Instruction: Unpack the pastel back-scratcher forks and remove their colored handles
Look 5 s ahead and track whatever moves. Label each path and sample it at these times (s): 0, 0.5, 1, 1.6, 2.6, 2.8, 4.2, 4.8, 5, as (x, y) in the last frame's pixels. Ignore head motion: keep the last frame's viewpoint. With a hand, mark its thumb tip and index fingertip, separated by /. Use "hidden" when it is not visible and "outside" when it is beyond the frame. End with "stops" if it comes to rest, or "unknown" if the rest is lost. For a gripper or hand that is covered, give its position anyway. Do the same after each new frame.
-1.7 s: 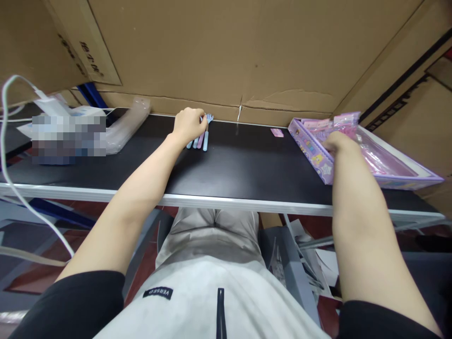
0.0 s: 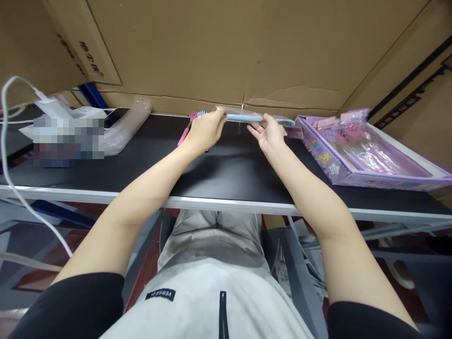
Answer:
light blue back-scratcher fork: (256, 119) (263, 103) (260, 107) (232, 104) (195, 125) stops
clear plastic sleeve: (260, 119) (275, 96) (286, 101) (312, 108) (289, 114) (279, 122) (214, 165) (211, 169) (209, 170)
small pink label card: (296, 133) (323, 77) (328, 72) (363, 109) (329, 99) (307, 96) (229, 120) (232, 123) (231, 123)
left hand: (224, 121)/(225, 117) (231, 123)/(225, 128) (231, 119)/(225, 126) (205, 99)/(200, 108) (194, 136)/(195, 133) (191, 143)/(194, 138) unknown
right hand: (257, 111)/(253, 114) (275, 88)/(264, 106) (291, 86)/(281, 100) (340, 108)/(330, 104) (314, 106)/(308, 106) (298, 104)/(293, 106) (231, 137)/(229, 129) (237, 129)/(234, 126) (236, 129)/(230, 124)

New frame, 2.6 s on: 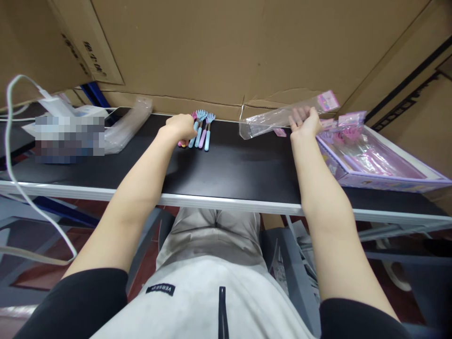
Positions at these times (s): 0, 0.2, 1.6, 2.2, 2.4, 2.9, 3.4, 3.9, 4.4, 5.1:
clear plastic sleeve: (288, 116) (278, 123) (214, 164) (211, 169) (209, 169) (208, 167) (208, 167) (208, 163) (208, 160) (211, 159)
small pink label card: (327, 102) (306, 98) (230, 120) (232, 123) (231, 123) (234, 125) (235, 126) (280, 122) (280, 131) (283, 132)
right hand: (313, 108)/(307, 108) (297, 106)/(292, 108) (231, 137)/(229, 129) (237, 130)/(234, 126) (236, 129)/(230, 124) (240, 123)/(240, 123) (240, 125)/(242, 126) (290, 125)/(285, 118) (289, 131)/(293, 127) (224, 127)/(229, 132)

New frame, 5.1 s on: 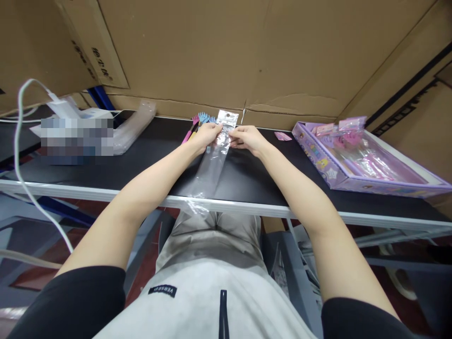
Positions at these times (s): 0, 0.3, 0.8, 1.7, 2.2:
clear plastic sleeve: (213, 162) (223, 138) (232, 122) (152, 113) (145, 137)
left hand: (222, 124)/(220, 131) (237, 142)/(231, 119) (225, 138)/(233, 119) (181, 111)/(166, 99) (179, 145)/(165, 129)
right hand: (225, 130)/(230, 135) (246, 124)/(247, 125) (264, 113)/(264, 117) (232, 146)/(232, 139) (232, 146)/(232, 139)

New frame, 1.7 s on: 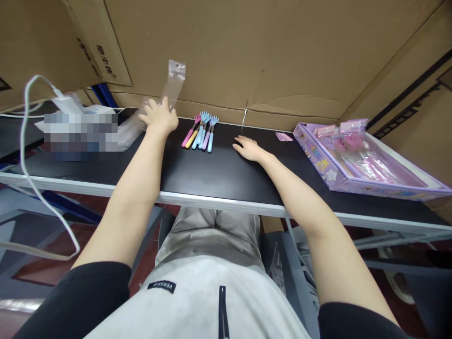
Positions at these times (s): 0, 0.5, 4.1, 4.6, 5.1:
clear plastic sleeve: (155, 111) (147, 135) (151, 132) stops
left hand: (184, 110)/(168, 98) (181, 143)/(167, 128) (210, 93)/(215, 89) (207, 125)/(210, 122) (211, 126)/(216, 124)
right hand: (234, 145)/(233, 139) (233, 145)/(233, 138) (339, 132)/(342, 132) unknown

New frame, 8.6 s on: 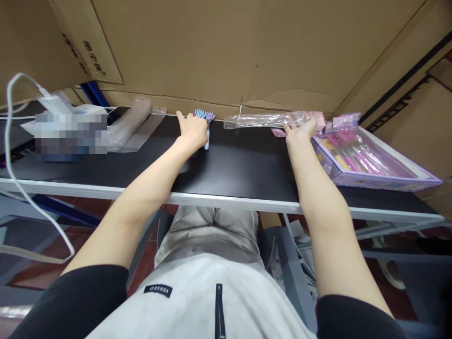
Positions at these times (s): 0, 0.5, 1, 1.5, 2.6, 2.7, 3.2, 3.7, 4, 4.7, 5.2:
clear plastic sleeve: (274, 121) (259, 146) (260, 154) (261, 165) (220, 167) (213, 166) (206, 153) (198, 149) (200, 151) stops
small pink label card: (318, 121) (286, 106) (264, 115) (252, 119) (238, 125) (239, 125) (275, 113) (276, 126) (276, 132) stops
left hand: (212, 133)/(209, 126) (208, 139)/(207, 128) (213, 138)/(212, 129) (226, 125)/(228, 132) (230, 129)/(227, 132) (229, 128)/(227, 131) (204, 119)/(204, 118) stops
right hand: (311, 114)/(304, 110) (281, 104)/(278, 112) (258, 115)/(268, 113) (245, 119)/(259, 120) (239, 119)/(246, 123) (241, 121)/(247, 123) (279, 116)/(281, 114) unknown

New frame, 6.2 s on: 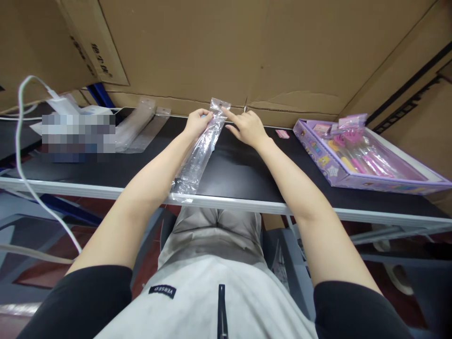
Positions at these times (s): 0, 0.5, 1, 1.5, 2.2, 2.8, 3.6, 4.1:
clear plastic sleeve: (201, 151) (218, 138) (221, 131) (179, 111) (143, 132) (149, 131) stops
left hand: (212, 115)/(211, 117) (236, 136)/(231, 111) (227, 141)/(231, 117) (204, 117)/(198, 92) (181, 138)/(160, 127) (178, 139)/(165, 131) (201, 112)/(201, 94) (204, 124)/(207, 113)
right hand: (226, 127)/(223, 112) (246, 116)/(243, 109) (250, 118)/(248, 114) (248, 128)/(244, 108) (245, 136)/(241, 134) (247, 141)/(242, 140) (328, 137)/(335, 135) unknown

